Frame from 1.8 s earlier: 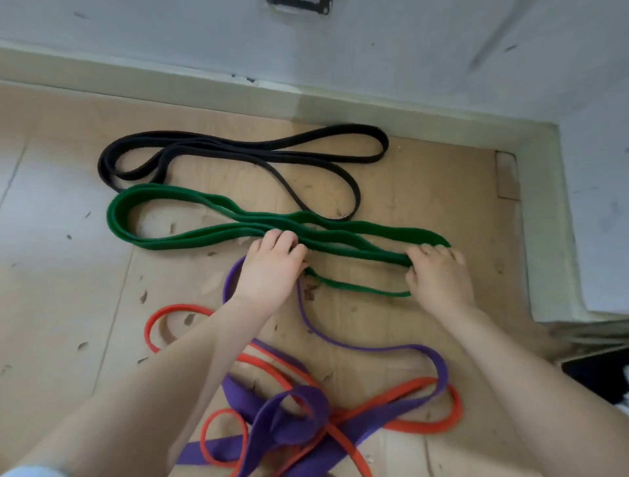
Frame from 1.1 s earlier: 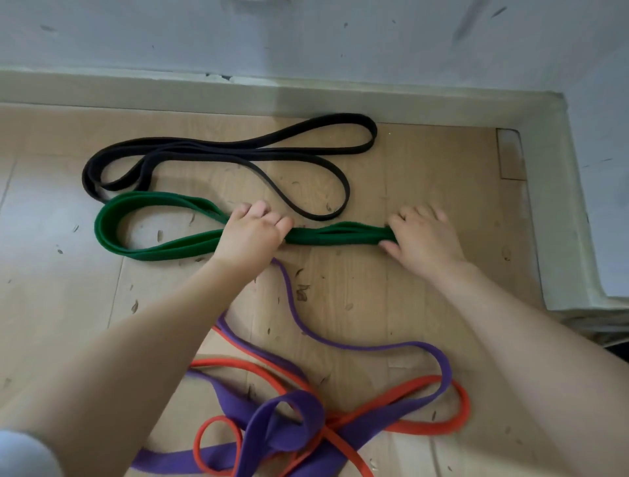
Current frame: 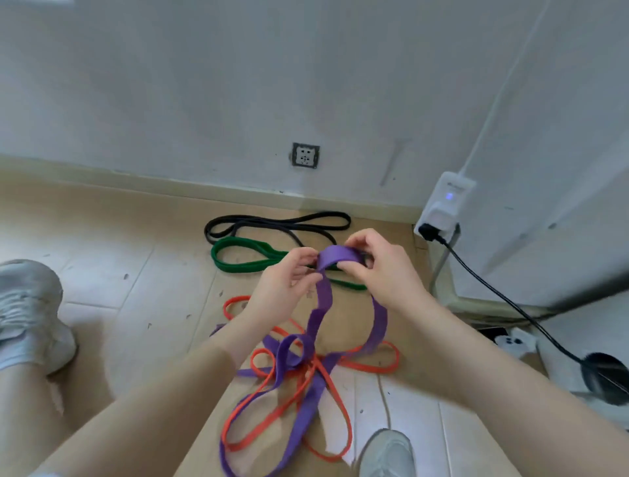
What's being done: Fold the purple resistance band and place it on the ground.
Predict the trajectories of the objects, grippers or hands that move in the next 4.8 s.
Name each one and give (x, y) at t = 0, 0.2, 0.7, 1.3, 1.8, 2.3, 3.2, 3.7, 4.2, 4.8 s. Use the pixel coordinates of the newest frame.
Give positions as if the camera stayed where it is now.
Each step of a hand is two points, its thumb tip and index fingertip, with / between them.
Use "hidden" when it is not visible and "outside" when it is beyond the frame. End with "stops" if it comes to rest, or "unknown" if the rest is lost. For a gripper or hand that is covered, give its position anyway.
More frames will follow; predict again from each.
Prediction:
purple resistance band: (314, 329) (342, 358) hidden hidden hidden (319, 176) (316, 328) (314, 316) (306, 283) (327, 330)
left hand: (319, 276)/(321, 255) (323, 252)/(336, 231) unknown
right hand: (336, 263)/(343, 244) (363, 234)/(367, 217) unknown

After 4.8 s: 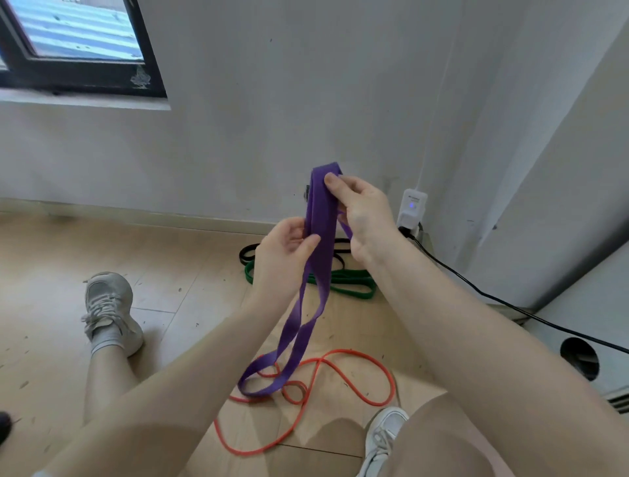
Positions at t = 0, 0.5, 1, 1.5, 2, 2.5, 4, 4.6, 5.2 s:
purple resistance band: (318, 266) (319, 258) (314, 275) (308, 288) (302, 286) (322, 261) (311, 272) (303, 288) (301, 288)
left hand: (316, 237)/(316, 220) (305, 181)/(311, 179) (299, 246)/(302, 244) (300, 235)/(310, 240) (300, 240)/(314, 248) (330, 231)/(338, 209) (306, 232)/(307, 233) (265, 260)/(266, 253) (259, 260)/(249, 248)
right hand: (325, 172)/(325, 177) (318, 225)/(309, 221) (296, 229)/(285, 220) (312, 259)/(309, 254) (309, 245)/(305, 251) (350, 184)/(339, 194) (332, 304)/(321, 284) (349, 312)/(332, 315) (377, 281)/(375, 276)

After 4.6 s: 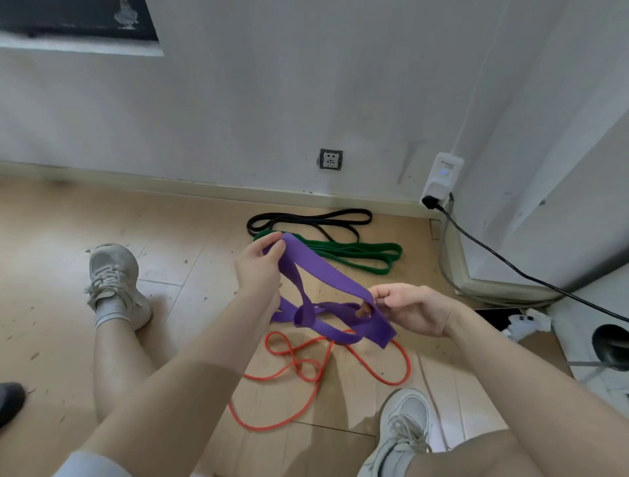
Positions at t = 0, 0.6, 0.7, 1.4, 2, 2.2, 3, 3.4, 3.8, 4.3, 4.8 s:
purple resistance band: (324, 275) (321, 275) (321, 279) (314, 261) (319, 292) (313, 290) (318, 287) (293, 260) (289, 166) (322, 202) (343, 251)
left hand: (279, 241)/(281, 233) (273, 241)/(260, 226) (275, 240)/(263, 227) (258, 247)/(247, 237) (314, 253)/(294, 218) (321, 247)/(293, 238) (311, 251)/(317, 236) (305, 195)/(313, 164) (234, 162)/(247, 132) (317, 257)/(314, 193) (319, 223)/(329, 203)
right hand: (380, 307)/(357, 307) (410, 268)/(409, 263) (419, 260)/(422, 255) (415, 284)/(409, 281) (349, 263)/(338, 271) (327, 237)/(317, 247) (329, 262)/(327, 249) (320, 270)/(337, 225) (339, 225)/(335, 218) (316, 224)/(321, 179) (346, 290)/(345, 268)

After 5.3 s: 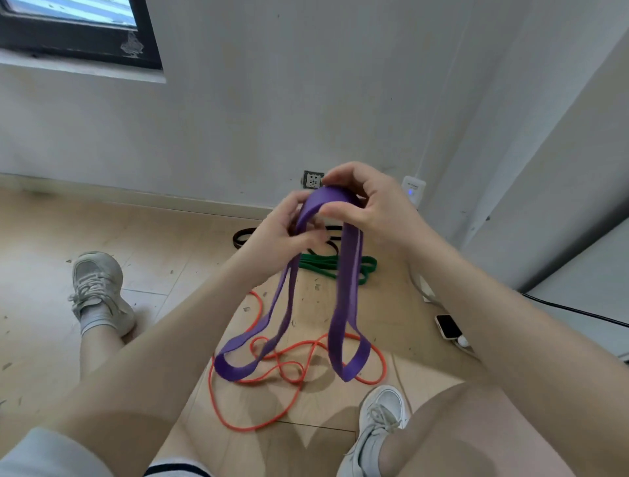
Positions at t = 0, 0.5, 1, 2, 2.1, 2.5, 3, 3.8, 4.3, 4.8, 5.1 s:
purple resistance band: (344, 231) (315, 270) (303, 285) (311, 275) (298, 281) (280, 279) (279, 275) (295, 279) stops
left hand: (326, 233)/(329, 202) (328, 219)/(341, 200) (328, 213)/(324, 211) (253, 260)/(248, 268) (247, 267)/(237, 269) (240, 268)/(234, 263) (244, 283)/(247, 264) (289, 296)/(288, 275) (316, 296)/(318, 288) (319, 293)/(319, 292) (317, 290)/(322, 280)
right hand: (318, 207)/(321, 179) (319, 198)/(321, 175) (317, 212)/(332, 185) (317, 272)/(307, 266) (307, 279)/(295, 273) (285, 279)/(280, 274) (285, 276)/(281, 270) (326, 296)/(333, 282) (361, 299)/(365, 299) (350, 303)/(343, 285) (361, 300)/(359, 291)

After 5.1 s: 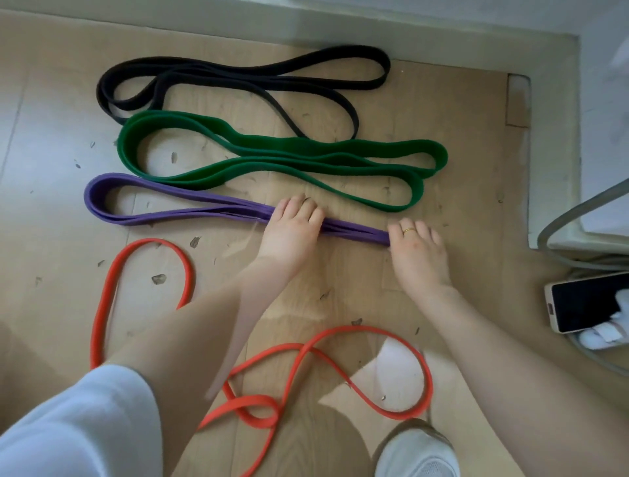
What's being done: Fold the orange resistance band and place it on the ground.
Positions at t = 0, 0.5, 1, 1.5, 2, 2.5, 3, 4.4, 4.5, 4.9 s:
purple resistance band: (258, 212) (267, 251) stops
orange resistance band: (265, 384) (261, 374) outside hidden hidden hidden hidden hidden hidden hidden
left hand: (307, 230)/(318, 203) (258, 340)/(265, 332) unknown
right hand: (397, 248)/(396, 229) (350, 364)/(343, 351) unknown

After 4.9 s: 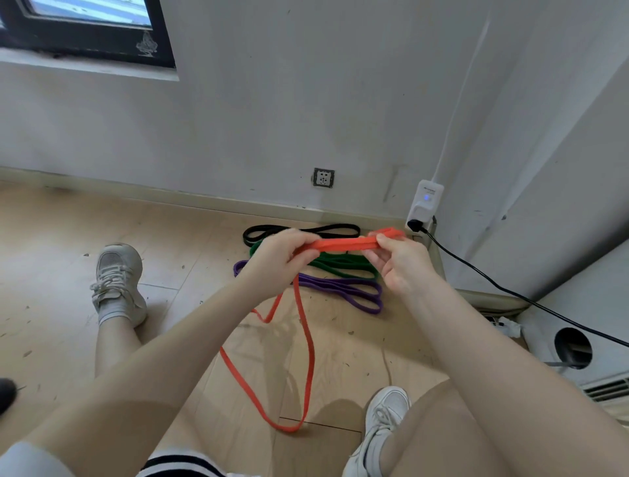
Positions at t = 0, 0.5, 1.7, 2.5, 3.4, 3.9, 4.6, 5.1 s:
orange resistance band: (314, 246) (314, 279) (342, 203) (328, 225) (320, 280) (314, 280) (313, 285) (303, 302)
left hand: (315, 249)/(323, 240) (350, 201)/(343, 190) (334, 199)/(335, 189) (308, 237)/(312, 227) (337, 186)/(342, 175) (317, 205)/(329, 191) (327, 225)/(338, 217) (327, 231)/(347, 229)
right hand: (374, 238)/(376, 234) (347, 223)/(342, 195) (374, 249)/(359, 230) (340, 220)/(331, 208) (336, 195)/(336, 192) (334, 217)/(327, 207) (333, 220)/(334, 213) (322, 238)/(329, 226)

